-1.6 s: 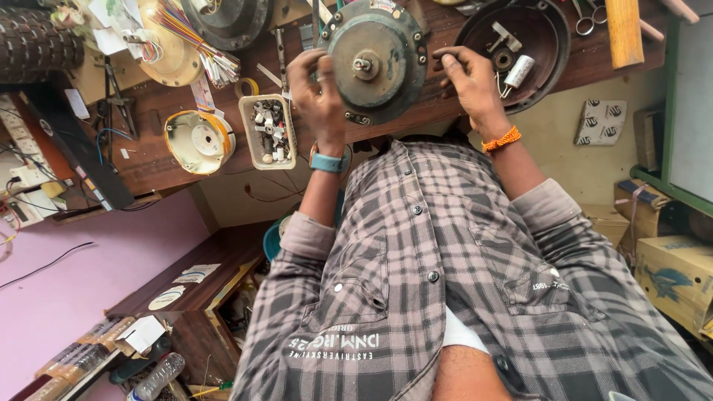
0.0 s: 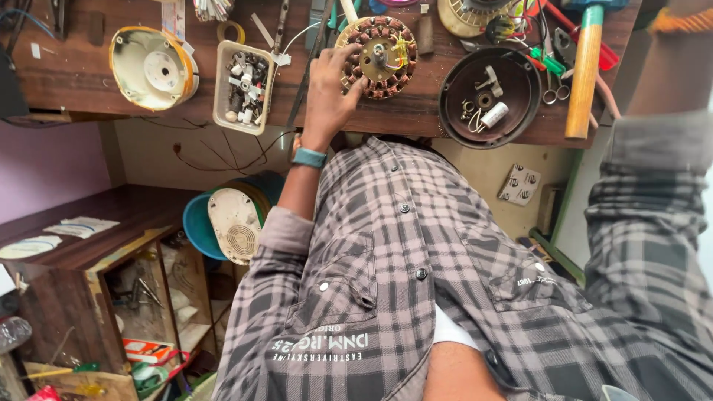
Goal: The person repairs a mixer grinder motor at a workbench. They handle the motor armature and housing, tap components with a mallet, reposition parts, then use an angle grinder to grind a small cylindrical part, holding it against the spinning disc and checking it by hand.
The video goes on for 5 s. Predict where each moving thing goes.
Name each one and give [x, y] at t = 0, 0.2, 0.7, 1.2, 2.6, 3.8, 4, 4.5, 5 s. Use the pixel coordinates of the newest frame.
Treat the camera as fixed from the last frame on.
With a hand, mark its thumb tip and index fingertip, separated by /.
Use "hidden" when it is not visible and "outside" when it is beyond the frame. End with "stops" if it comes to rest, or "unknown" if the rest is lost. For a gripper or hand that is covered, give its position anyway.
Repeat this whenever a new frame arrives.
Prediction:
cream and yellow mixer housing: [154, 68] [154, 68] [154, 68] [154, 68] [154, 68] [154, 68] [154, 68] [143, 61] [175, 113]
small cylindrical metal bush: hidden hidden hidden hidden [419, 5] [430, 116] [389, 124] [408, 126] [358, 163]
left hand: [363, 81]/[357, 47] [371, 78]/[361, 42] [377, 76]/[367, 48] [377, 71]/[366, 41] [318, 48]/[310, 27] [318, 122]/[312, 113] [260, 142]/[261, 138] [121, 65]/[118, 57] unknown

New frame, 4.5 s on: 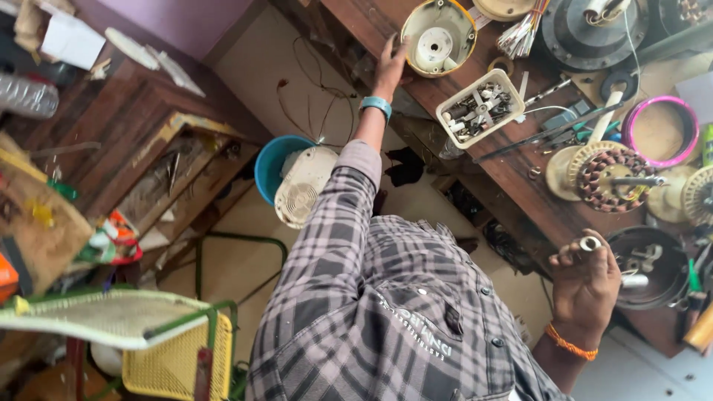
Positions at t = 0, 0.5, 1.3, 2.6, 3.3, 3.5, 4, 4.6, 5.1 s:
cream and yellow mixer housing: [438, 37] [403, 83] [362, 139] [512, 325] outside outside outside outside outside
white oval vented base plate: [305, 186] [305, 186] [305, 186] [326, 168] outside outside outside stops
small cylindrical metal bush: [589, 244] [526, 237] hidden hidden hidden hidden hidden hidden hidden
right hand: [601, 248]/[585, 235] [541, 248]/[527, 238] [448, 257]/[441, 245] [345, 160]/[351, 161] outside outside outside outside outside

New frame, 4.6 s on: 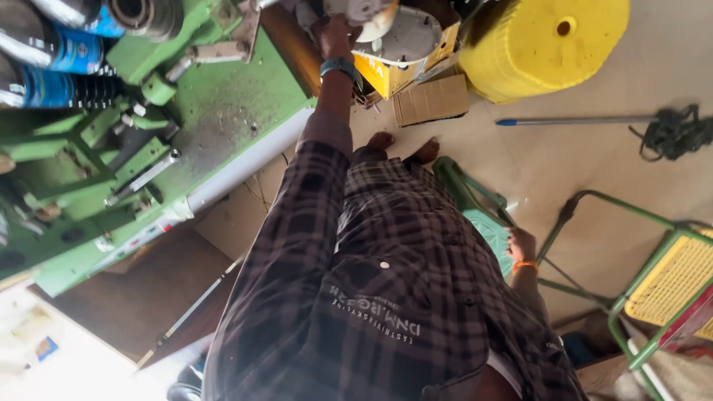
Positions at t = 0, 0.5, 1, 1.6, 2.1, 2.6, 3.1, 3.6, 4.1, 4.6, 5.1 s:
cream and yellow mixer housing: [368, 16] [349, 6] [349, 6] hidden hidden hidden hidden hidden hidden hidden hidden
small cylindrical metal bush: hidden hidden hidden hidden [378, 382] outside hidden hidden hidden hidden hidden
angle grinder with green-yellow cord: hidden hidden hidden hidden hidden hidden hidden [353, 339] [358, 327] [370, 327] outside
left hand: outside [404, 36]/[399, 20] [459, 219]/[457, 217] [430, 355]/[431, 355] outside/[500, 400] [536, 395]/[533, 393] [481, 372]/[479, 367] [528, 354]/[538, 340] [529, 351]/[541, 369] [521, 374]/[546, 372] outside
right hand: [503, 212]/[491, 207] [445, 216]/[440, 203] [395, 311]/[396, 299] [380, 351]/[385, 343] [391, 392]/[386, 375] outside [379, 364]/[381, 353] [366, 361]/[359, 348] [361, 351]/[357, 340] [373, 341]/[369, 329] outside/[433, 383]

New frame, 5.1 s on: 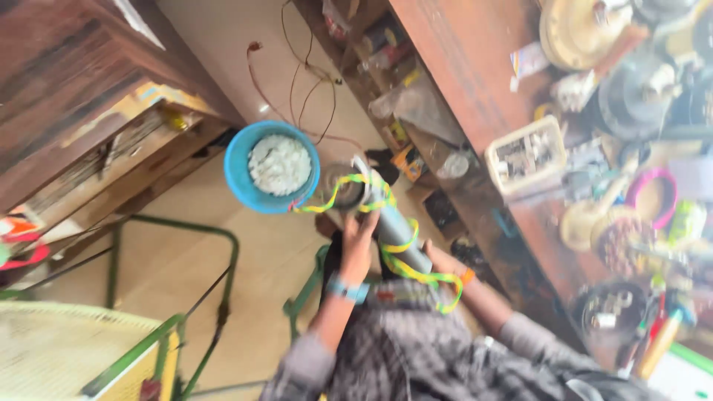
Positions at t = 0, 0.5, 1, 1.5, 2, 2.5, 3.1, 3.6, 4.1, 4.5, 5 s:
angle grinder with green-yellow cord: [381, 217] [415, 90] [458, 40] [468, 33] [463, 15] [462, 11] [461, 21] [464, 16] [461, 31] [455, 21] [455, 22]
left hand: [371, 216]/[356, 197] [424, 126]/[417, 87] [442, 60]/[441, 32] [450, 54]/[480, 13] outside [330, 52]/[350, 50] outside outside outside outside outside
right hand: [420, 238]/[392, 252] [457, 190]/[445, 191] [484, 189]/[473, 186] [473, 177]/[471, 175] [453, 143]/[446, 139] [443, 48]/[435, 47] [429, 34]/outside [428, 29]/outside [447, 48]/[443, 8] [443, 38]/outside [438, 43]/[437, 2]

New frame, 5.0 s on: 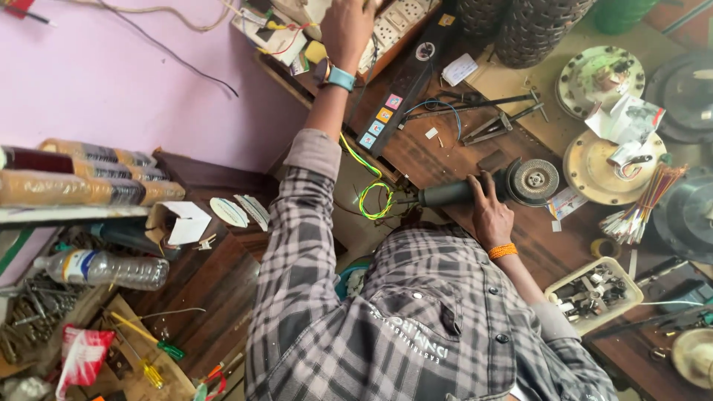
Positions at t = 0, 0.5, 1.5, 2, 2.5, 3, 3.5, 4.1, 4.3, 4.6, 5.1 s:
small cylindrical metal bush: hidden hidden hidden hidden hidden hidden [530, 267] [536, 267] [549, 290] [556, 317] [569, 284]
angle grinder with green-yellow cord: [492, 187] [490, 192] [487, 196] [485, 196] [485, 187] [484, 191] [472, 186] stops
left hand: outside outside outside/[401, 6] outside outside [437, 184]/[441, 149] [472, 208]/[479, 167] stops
right hand: [481, 204]/[471, 177] [481, 207]/[472, 180] [478, 210]/[471, 179] [472, 208]/[468, 178] [475, 202]/[469, 171] [533, 244]/[521, 233] [544, 271]/[530, 259] [543, 273]/[543, 256] [560, 295]/[547, 278] [562, 320]/[560, 308] [577, 292]/[573, 282]

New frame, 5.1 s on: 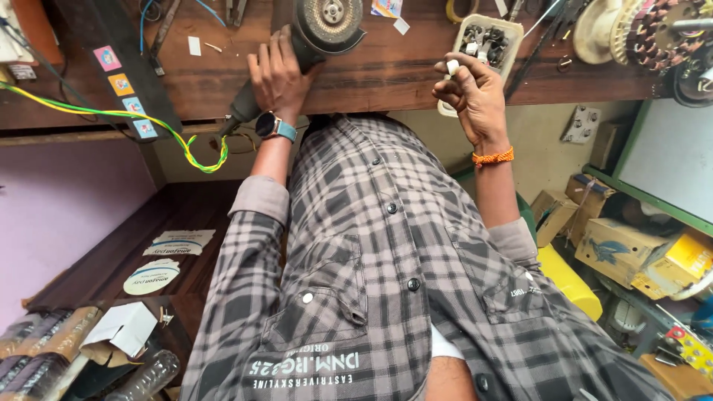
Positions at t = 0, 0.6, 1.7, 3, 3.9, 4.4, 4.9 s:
small cylindrical metal bush: [452, 67] [450, 79] [448, 45] outside outside outside outside
angle grinder with green-yellow cord: [301, 50] [291, 50] [307, 44] [321, 30] stops
left hand: [325, 61]/[282, 23] [315, 61]/[277, 20] [330, 53]/[284, 21] [340, 40]/outside [340, 40]/outside [338, 40]/outside [334, 37]/outside
right hand: [463, 70]/[455, 59] [462, 79]/[457, 66] [449, 48]/[455, 25] outside outside outside outside

